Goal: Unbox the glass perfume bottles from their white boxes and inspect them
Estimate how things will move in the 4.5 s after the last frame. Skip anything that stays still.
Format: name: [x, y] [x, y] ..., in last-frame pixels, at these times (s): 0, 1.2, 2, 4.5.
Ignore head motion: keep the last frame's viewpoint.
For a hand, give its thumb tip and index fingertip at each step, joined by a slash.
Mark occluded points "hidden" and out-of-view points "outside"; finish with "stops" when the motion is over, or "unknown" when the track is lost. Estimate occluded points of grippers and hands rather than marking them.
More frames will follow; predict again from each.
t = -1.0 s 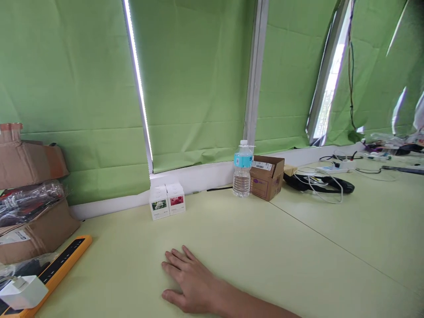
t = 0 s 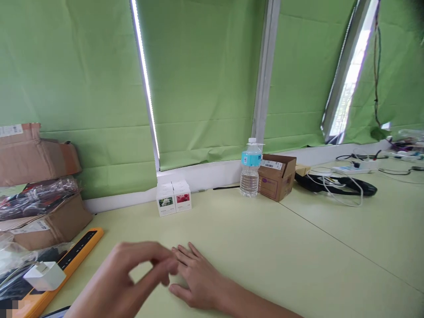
white perfume box with green flower picture: [166, 201] [166, 201] [166, 201] [170, 251]
right hand: [171, 293]/[168, 261] [172, 291]/[168, 260] [172, 293]/[168, 262] [170, 291]/[170, 243]

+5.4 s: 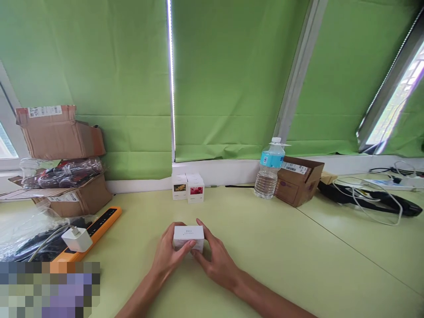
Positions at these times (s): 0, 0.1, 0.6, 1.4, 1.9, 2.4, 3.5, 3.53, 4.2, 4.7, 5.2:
left hand: [192, 239]/[187, 231] [193, 238]/[188, 230] [190, 234]/[181, 216] [202, 244]/[178, 219] [202, 246]/[183, 221] [202, 252]/[185, 222] unknown
right hand: [196, 251]/[197, 220] [197, 249]/[199, 219] [201, 241]/[197, 221] [191, 230]/[198, 233] [195, 234]/[206, 242] [202, 239]/[206, 242] [200, 235]/[203, 240] [200, 234]/[203, 240] [197, 233]/[206, 240] [194, 231]/[195, 236] [199, 213]/[197, 211]

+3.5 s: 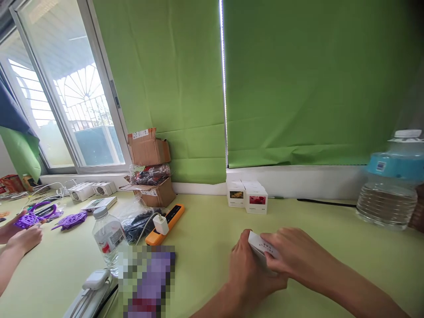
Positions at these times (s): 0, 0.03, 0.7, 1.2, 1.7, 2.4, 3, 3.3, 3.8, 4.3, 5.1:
right hand: [273, 251]/[278, 259] [273, 251]/[278, 259] [271, 248]/[285, 260] [266, 244]/[267, 251] [270, 227]/[266, 224] [272, 246]/[261, 249] [275, 245]/[264, 242] [283, 247]/[269, 248] [283, 245]/[270, 248] [276, 252]/[272, 255] unknown

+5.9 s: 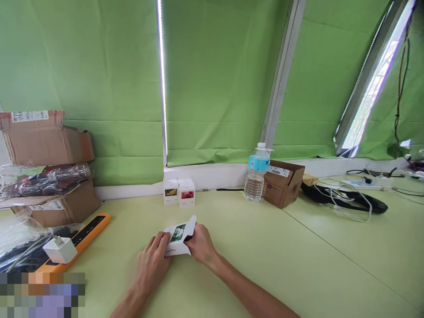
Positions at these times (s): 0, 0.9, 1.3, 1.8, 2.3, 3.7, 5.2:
white perfume box with green flower picture: [179, 238] [176, 237] [176, 239] [174, 238] [177, 238] [164, 223] [162, 220]
round glass perfume bottle: hidden [182, 234] [181, 236] [180, 235] [182, 236] [190, 264] [181, 250]
left hand: [162, 251]/[170, 238] [169, 247]/[171, 231] [169, 248]/[176, 229] [171, 249]/[177, 244] [171, 249]/[178, 241] [161, 229]/[152, 212] [182, 257]/[182, 247]
right hand: [186, 240]/[183, 243] [184, 236]/[183, 240] [185, 237]/[188, 242] [183, 234]/[186, 241] [193, 232]/[196, 239] [202, 254]/[201, 257] [193, 231]/[192, 232]

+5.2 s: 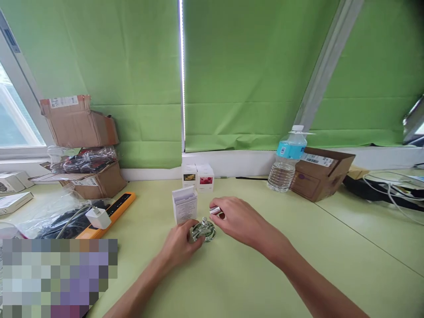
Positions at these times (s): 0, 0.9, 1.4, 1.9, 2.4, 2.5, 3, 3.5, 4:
round glass perfume bottle: [202, 231] [190, 225] [190, 226] stops
silver perfume cap: [215, 211] [214, 220] [211, 221] stops
small spray nozzle clip: hidden hidden hidden hidden hidden [193, 216] [216, 200] [220, 219] [221, 222]
left hand: [203, 238]/[203, 229] [195, 232]/[193, 226] [195, 232]/[193, 227] [196, 232]/[193, 228] [196, 233]/[191, 233] [196, 233]/[193, 232] [198, 234]/[195, 231] stops
right hand: [217, 215]/[215, 217] [210, 225]/[210, 223] [215, 230]/[209, 219] [204, 211]/[200, 212] [192, 218]/[194, 221] [194, 215]/[194, 219] [218, 202]/[213, 203] [224, 220]/[219, 221] [223, 218]/[219, 212]

